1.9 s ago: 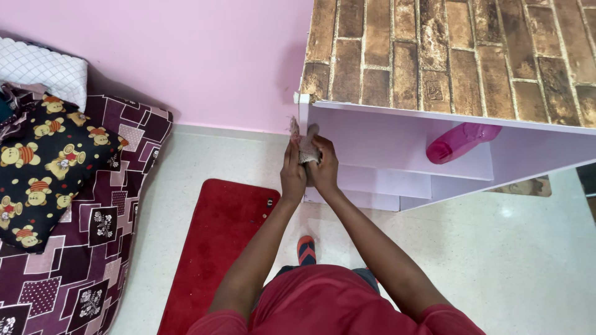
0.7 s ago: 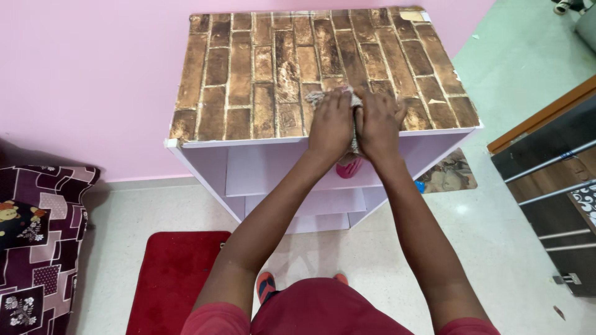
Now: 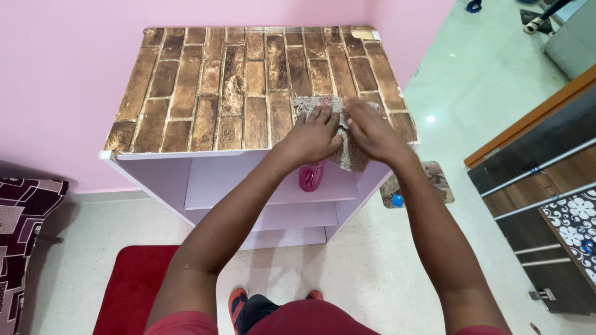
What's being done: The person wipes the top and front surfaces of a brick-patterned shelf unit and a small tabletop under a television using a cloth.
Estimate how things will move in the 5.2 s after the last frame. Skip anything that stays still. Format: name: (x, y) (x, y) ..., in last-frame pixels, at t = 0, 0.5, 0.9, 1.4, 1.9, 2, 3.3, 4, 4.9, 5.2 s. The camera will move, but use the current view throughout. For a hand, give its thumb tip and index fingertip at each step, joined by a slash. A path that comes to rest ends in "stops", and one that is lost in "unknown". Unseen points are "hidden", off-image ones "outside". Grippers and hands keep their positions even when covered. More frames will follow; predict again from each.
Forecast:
frayed beige woven cloth with a red stripe: (337, 126) (337, 95) (346, 63) (283, 41) (177, 52) (179, 69) (433, 255) outside outside hidden
left hand: (341, 137)/(336, 111) (342, 105)/(332, 81) (349, 78)/(347, 51) (283, 54)/(281, 30) (181, 69)/(167, 43) (187, 87)/(171, 58) (425, 252)/(442, 238) outside outside unknown
right hand: (351, 126)/(347, 103) (341, 100)/(342, 78) (351, 71)/(355, 50) (285, 44)/(289, 25) (175, 53)/(171, 34) (181, 72)/(177, 51) (433, 257)/(444, 242) outside outside unknown

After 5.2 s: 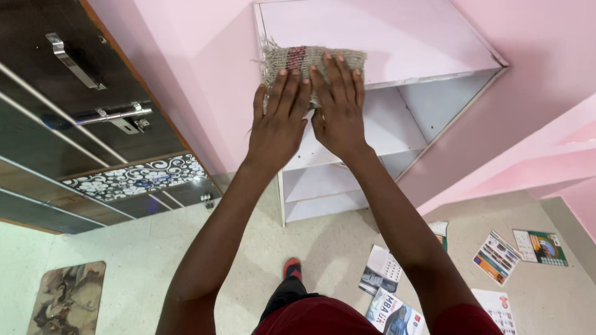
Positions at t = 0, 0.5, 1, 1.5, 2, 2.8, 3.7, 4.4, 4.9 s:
frayed beige woven cloth with a red stripe: (310, 74) (363, 65) (475, 52) (375, 51) (312, 21) outside (440, 44) (288, 38) (285, 23)
left hand: (303, 111)/(309, 82) (372, 83)/(370, 57) (484, 70)/(490, 43) (384, 70)/(376, 52) (315, 26)/(308, 11) (396, 1)/outside (436, 55)/(440, 34) (292, 46)/(280, 24) (285, 29)/(278, 12)
right hand: (329, 100)/(325, 66) (379, 77)/(382, 56) (494, 60)/(500, 42) (379, 57)/(372, 38) (315, 14)/(309, 1) outside (443, 46)/(452, 27) (292, 38)/(283, 20) (290, 22)/(287, 8)

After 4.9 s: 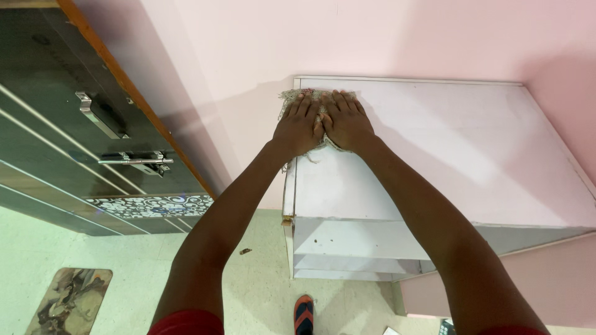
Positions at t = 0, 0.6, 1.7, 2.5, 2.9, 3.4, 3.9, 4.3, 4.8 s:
frayed beige woven cloth with a red stripe: (319, 115) (335, 185) (326, 102) (452, 98) (501, 119) (453, 165) (394, 180) (537, 199) (492, 207)
left hand: (318, 124)/(315, 101) (338, 205)/(332, 172) (330, 110)/(325, 84) (459, 108)/(453, 83) (507, 128)/(505, 102) (443, 185)/(453, 154) (403, 208)/(397, 169) (544, 221)/(542, 184) (485, 233)/(487, 201)
right hand: (325, 117)/(326, 98) (343, 191)/(344, 162) (333, 99)/(334, 83) (462, 98)/(463, 83) (509, 118)/(516, 103) (455, 172)/(475, 151) (406, 192)/(410, 164) (559, 208)/(562, 189) (503, 216)/(513, 195)

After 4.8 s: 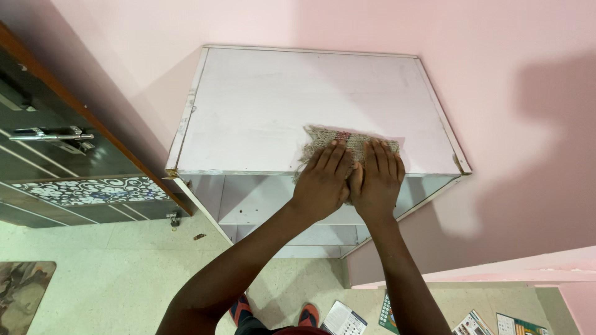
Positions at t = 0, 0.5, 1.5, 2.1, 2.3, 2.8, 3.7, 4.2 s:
frayed beige woven cloth with a red stripe: (352, 155) (212, 153) (200, 129) (209, 85) (211, 71) (202, 65) (187, 83) (195, 91)
left hand: (347, 180)/(348, 151) (203, 171)/(205, 142) (192, 141)/(192, 115) (201, 92)/(204, 69) (204, 73)/(210, 51) (192, 72)/(201, 57) (190, 91)/(185, 70) (197, 109)/(195, 83)
right hand: (360, 163)/(370, 144) (214, 156)/(225, 131) (201, 134)/(209, 108) (211, 86)/(221, 67) (213, 76)/(225, 58) (202, 74)/(224, 59) (180, 102)/(175, 74) (182, 107)/(184, 86)

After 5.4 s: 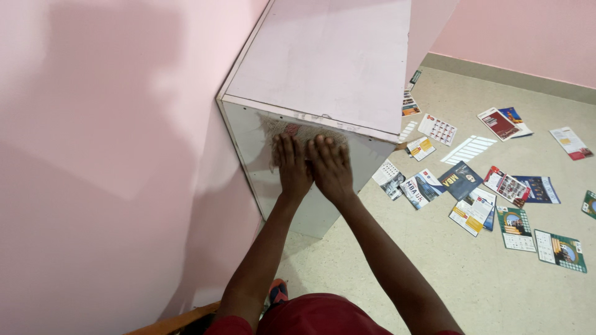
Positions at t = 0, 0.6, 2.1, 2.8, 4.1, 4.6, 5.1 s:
frayed beige woven cloth with a red stripe: (304, 141) (260, 103) (328, 132) (330, 189) (266, 173) (336, 166) (266, 158)
left hand: (309, 152)/(292, 133) (268, 110)/(256, 95) (328, 153)/(331, 135) (329, 202)/(332, 192) (273, 179)/(262, 169) (333, 171)/(335, 163) (271, 162)/(267, 152)
right hand: (310, 157)/(310, 138) (272, 123)/(264, 93) (334, 157)/(343, 139) (335, 200)/(340, 191) (272, 183)/(268, 173) (341, 176)/(349, 167) (271, 167)/(267, 160)

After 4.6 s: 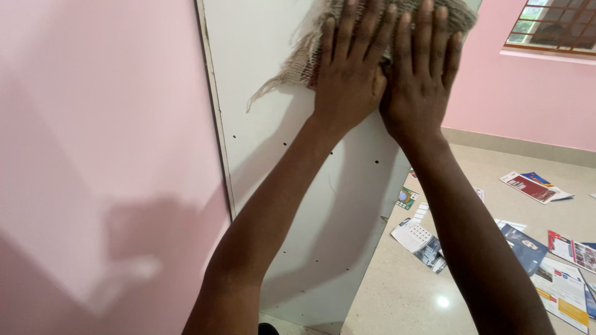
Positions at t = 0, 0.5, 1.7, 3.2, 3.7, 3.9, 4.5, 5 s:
frayed beige woven cloth with a red stripe: (382, 33) (250, 41) (331, 239) (339, 271) (283, 189) (257, 230) (350, 176) (346, 197)
left hand: (373, 67)/(381, 14) (258, 70)/(252, 33) (330, 255)/(333, 235) (342, 293)/(339, 270) (286, 206)/(279, 187) (275, 247)/(256, 231) (352, 203)/(354, 180) (348, 219)/(352, 198)
right hand: (390, 65)/(409, 22) (258, 66)/(251, 28) (335, 256)/(340, 240) (344, 292)/(347, 273) (293, 207)/(293, 187) (272, 248)/(262, 230) (358, 206)/(372, 184) (356, 224)/(364, 203)

